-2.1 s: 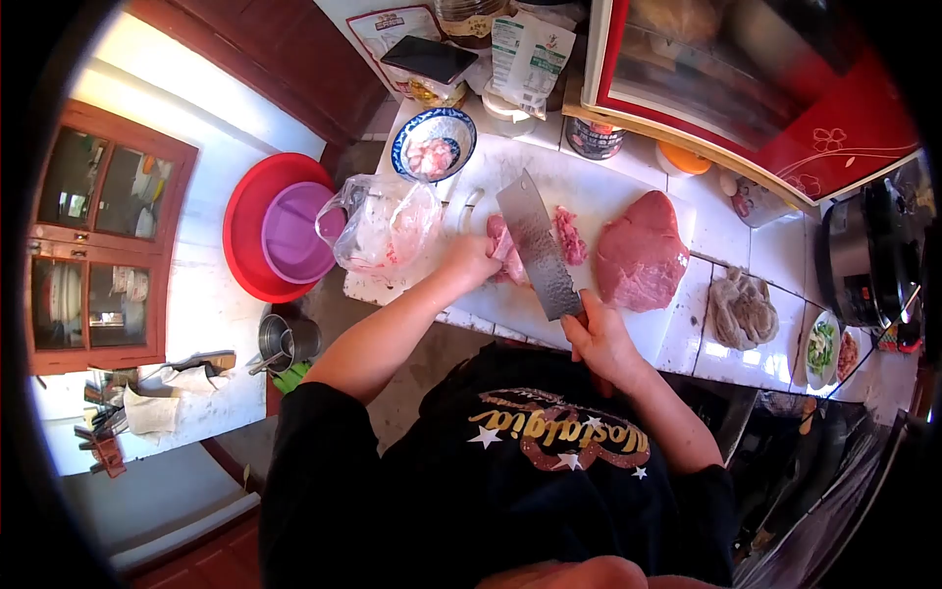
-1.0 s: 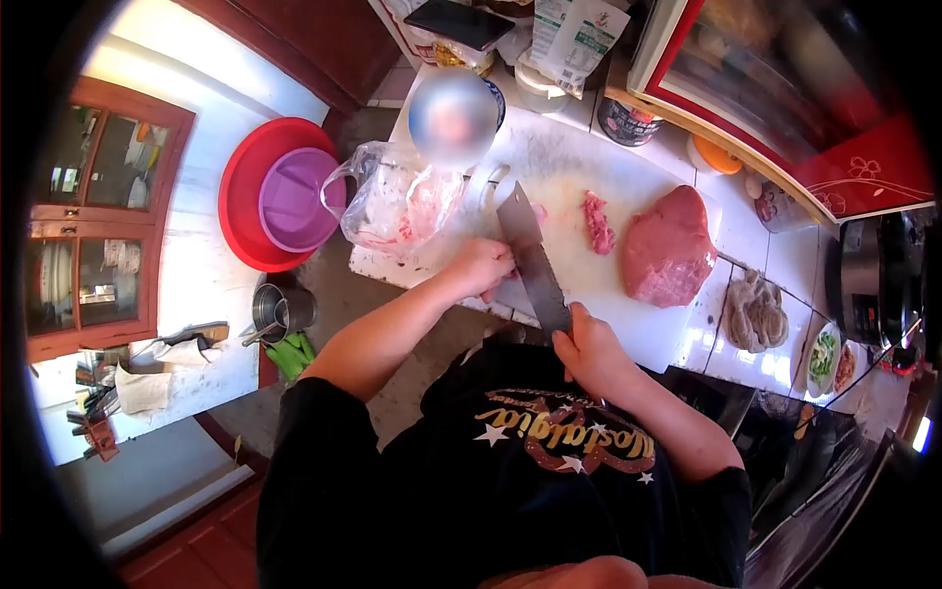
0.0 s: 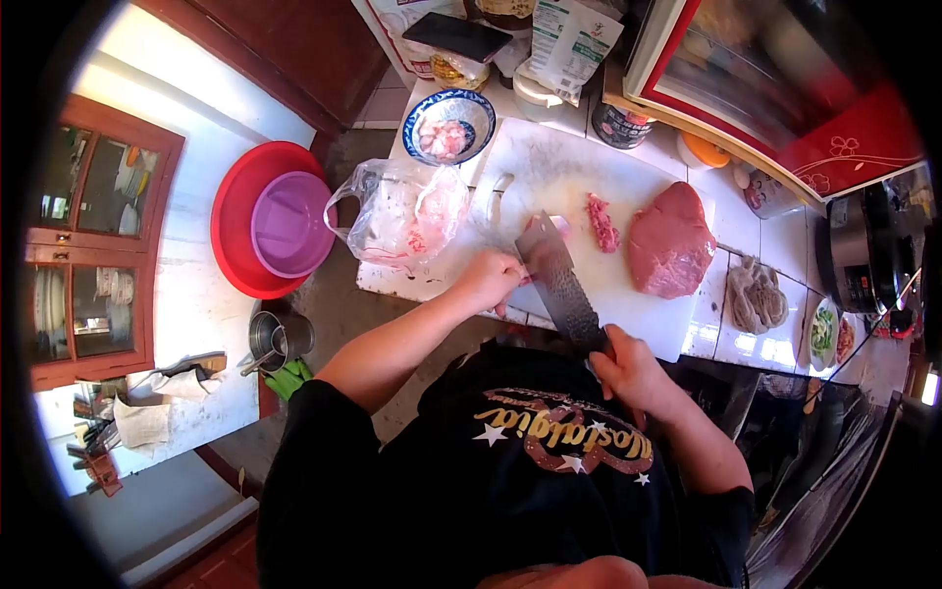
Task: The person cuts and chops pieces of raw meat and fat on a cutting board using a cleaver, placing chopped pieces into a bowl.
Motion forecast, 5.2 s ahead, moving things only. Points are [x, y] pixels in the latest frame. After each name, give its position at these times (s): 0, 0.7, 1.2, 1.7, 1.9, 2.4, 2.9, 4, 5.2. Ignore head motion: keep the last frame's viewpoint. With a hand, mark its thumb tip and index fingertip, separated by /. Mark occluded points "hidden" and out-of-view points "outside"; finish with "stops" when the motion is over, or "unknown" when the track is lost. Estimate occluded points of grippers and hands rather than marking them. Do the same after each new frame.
steel cleaver with wooden handle: [562, 287] [536, 285] [566, 265] [591, 275] [597, 264] [592, 238] [616, 239] [648, 237] [624, 243]
small piece of raw pork: [533, 250] [522, 254] [537, 237] [537, 237] [537, 237] [537, 237] [541, 237] [559, 240] [551, 244]
small pale scrap of pork fat: [524, 278] [520, 291] [490, 210] [442, 130] [447, 130] [449, 135] [449, 135] [449, 135] hidden
left hand: [518, 273]/[516, 287] [516, 288]/[519, 298] [482, 229]/[492, 213] [433, 135]/[430, 124] [435, 129]/[434, 124] [435, 131]/[437, 113] [531, 212]/[528, 199] [552, 271]/[561, 238] [537, 232]/[530, 219]
right hand: [595, 355]/[603, 350] [569, 350]/[582, 339] [592, 336]/[600, 335] [609, 350]/[618, 350] [616, 342]/[626, 341] [615, 317]/[626, 318] [637, 321]/[649, 318] [663, 313]/[666, 311] [641, 324]/[647, 312]

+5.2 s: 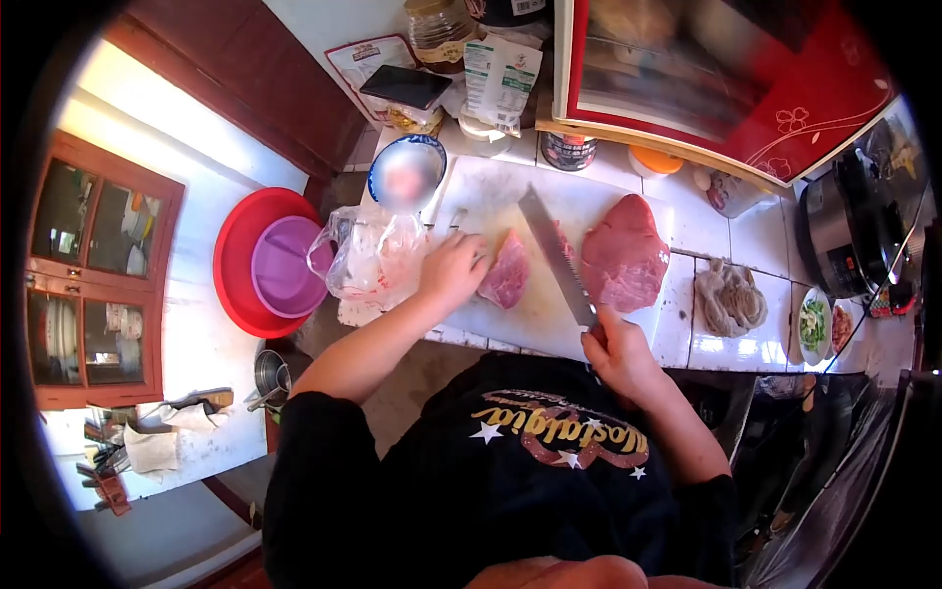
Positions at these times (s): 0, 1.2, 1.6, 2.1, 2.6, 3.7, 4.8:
steel cleaver with wooden handle: [561, 262] [543, 211] [535, 275] [528, 212] [527, 264] [521, 230] [502, 228]
left hand: [485, 261]/[479, 249] [505, 245]/[506, 238] [504, 251]/[507, 238] [504, 254]/[508, 245] [507, 254]/[507, 242] [504, 260]/[503, 250] [506, 262]/[505, 252]
right hand: [585, 338]/[592, 326] [559, 271]/[565, 263] [567, 340]/[572, 328] [543, 270]/[552, 263] [549, 315]/[556, 299] [550, 289]/[554, 273] [538, 289]/[545, 278]

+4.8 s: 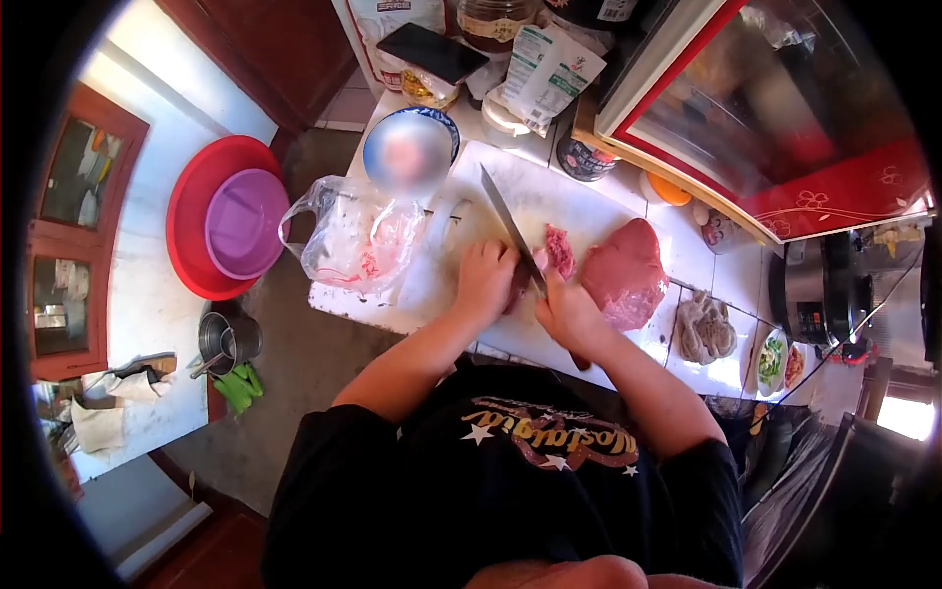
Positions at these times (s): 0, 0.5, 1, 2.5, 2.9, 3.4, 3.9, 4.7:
steel cleaver with wooden handle: [515, 233] [544, 286] [540, 272] [579, 266] [557, 298] [538, 214] [519, 223] [543, 220]
small piece of raw pork: [517, 281] [519, 284] [516, 286] [539, 278] [536, 279] stops
left hand: [512, 268]/[512, 258] [510, 266]/[510, 257] [509, 270]/[506, 259] [534, 283]/[534, 267] [537, 278]/[539, 256] [537, 277]/[536, 260] stops
right hand: [545, 304]/[552, 292] [569, 345]/[578, 334] [571, 330]/[579, 326] [593, 343]/[600, 336] [580, 367]/[587, 359] [557, 278]/[563, 259] [552, 308]/[559, 295] [565, 289]/[574, 278]

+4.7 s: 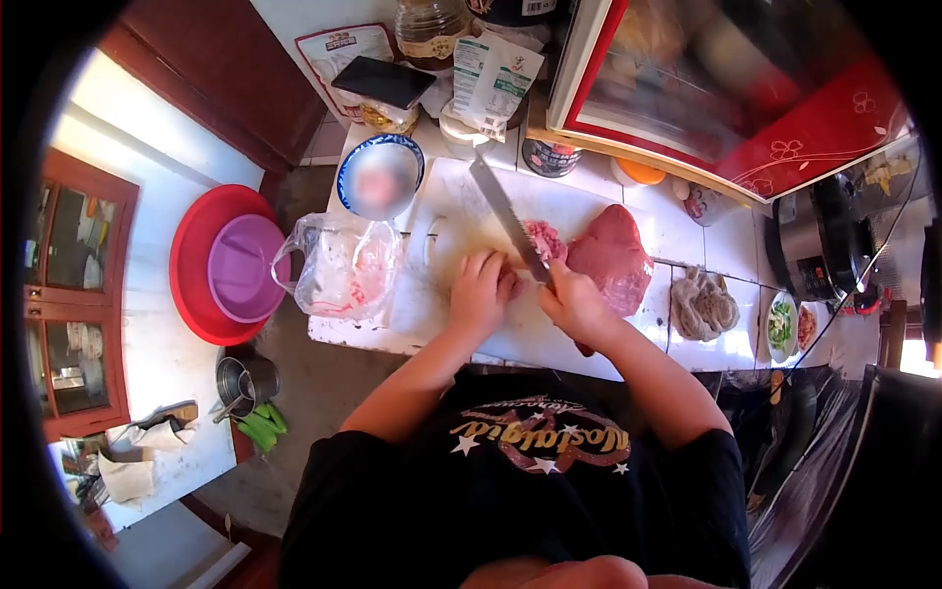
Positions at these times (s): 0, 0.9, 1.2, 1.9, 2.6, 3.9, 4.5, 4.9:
steel cleaver with wooden handle: [511, 224] [478, 231] [524, 273] [524, 281] hidden [537, 278] [525, 233] [541, 266]
left hand: [511, 275]/[505, 261] [506, 289]/[498, 271] [503, 285]/[495, 273] [499, 284]/[489, 269] [495, 283]/[488, 274] [499, 289]/[495, 278] [499, 281]/[492, 269] [496, 293]/[497, 276]
right hand: [543, 287]/[551, 276] [525, 298]/[530, 285] [565, 336]/[569, 318] [563, 341]/[571, 328] [567, 339]/[571, 328] [569, 332]/[568, 331] [556, 287]/[558, 274] [574, 327]/[571, 322]

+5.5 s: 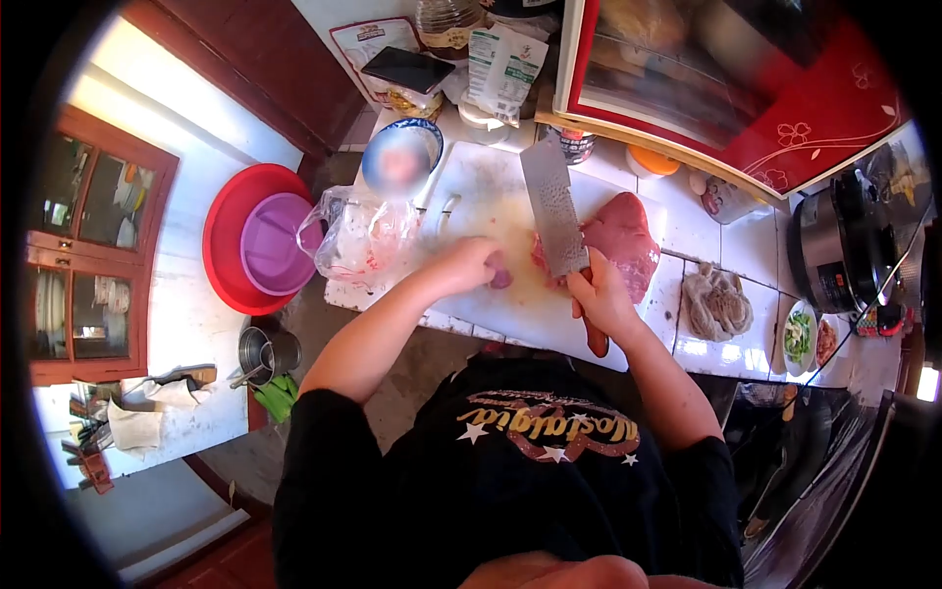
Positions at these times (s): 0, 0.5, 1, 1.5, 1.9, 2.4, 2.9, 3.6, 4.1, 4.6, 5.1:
steel cleaver with wooden handle: [556, 215] [524, 253] [529, 244] [542, 242] [518, 230] [565, 245] [529, 272] [505, 208] [515, 237] [531, 264] [528, 254]
small piece of raw pork: [499, 271] [497, 253] [494, 252] [495, 245] [494, 254] [509, 246] [510, 250] [515, 259] stops
left hand: [484, 268]/[492, 260] [492, 243]/[488, 235] [485, 244]/[480, 230] [490, 218]/[480, 209] [496, 257]/[482, 258] [504, 246]/[499, 232] [514, 248]/[512, 240] [517, 245]/[508, 236] stops
right hand: [571, 279]/[570, 275] [556, 323]/[563, 309] [553, 305]/[561, 302] [564, 311]/[573, 306] [549, 291]/[557, 289] [576, 317]/[582, 315] [554, 344]/[561, 331] [533, 284]/[540, 272] [541, 308]/[547, 296] [559, 330]/[566, 316] [561, 315]/[567, 298]

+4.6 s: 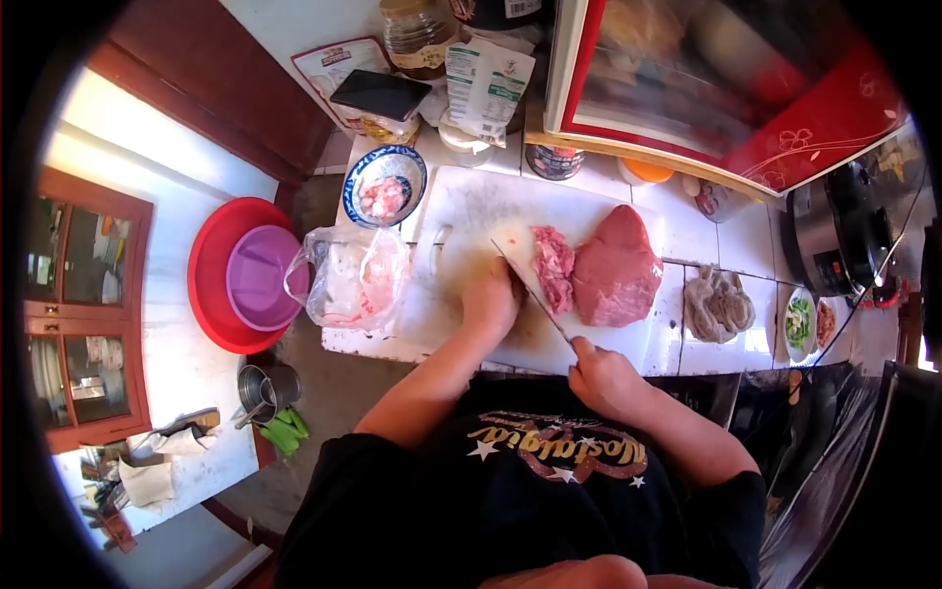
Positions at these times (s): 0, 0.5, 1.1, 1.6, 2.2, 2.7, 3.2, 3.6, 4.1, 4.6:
steel cleaver with wooden handle: [536, 297] [532, 288] [528, 282] [505, 242] [505, 239] [487, 228] [502, 249] [516, 222] [542, 276] [511, 234]
left hand: [519, 276]/[504, 269] [515, 280]/[503, 269] [514, 282]/[502, 275] [516, 285]/[503, 277] [510, 289]/[502, 281] [511, 295]/[502, 282] [509, 297]/[505, 288] [525, 298]/[516, 279] [519, 283]/[511, 276] [516, 289]/[510, 278]
right hand: [571, 362]/[576, 347] [572, 348]/[576, 328] [571, 342]/[577, 327] [543, 299]/[551, 293] [542, 298]/[550, 290] [524, 289]/[529, 280] [540, 313]/[541, 305] [556, 274]/[549, 239] [576, 339]/[581, 333] [543, 298]/[549, 295]

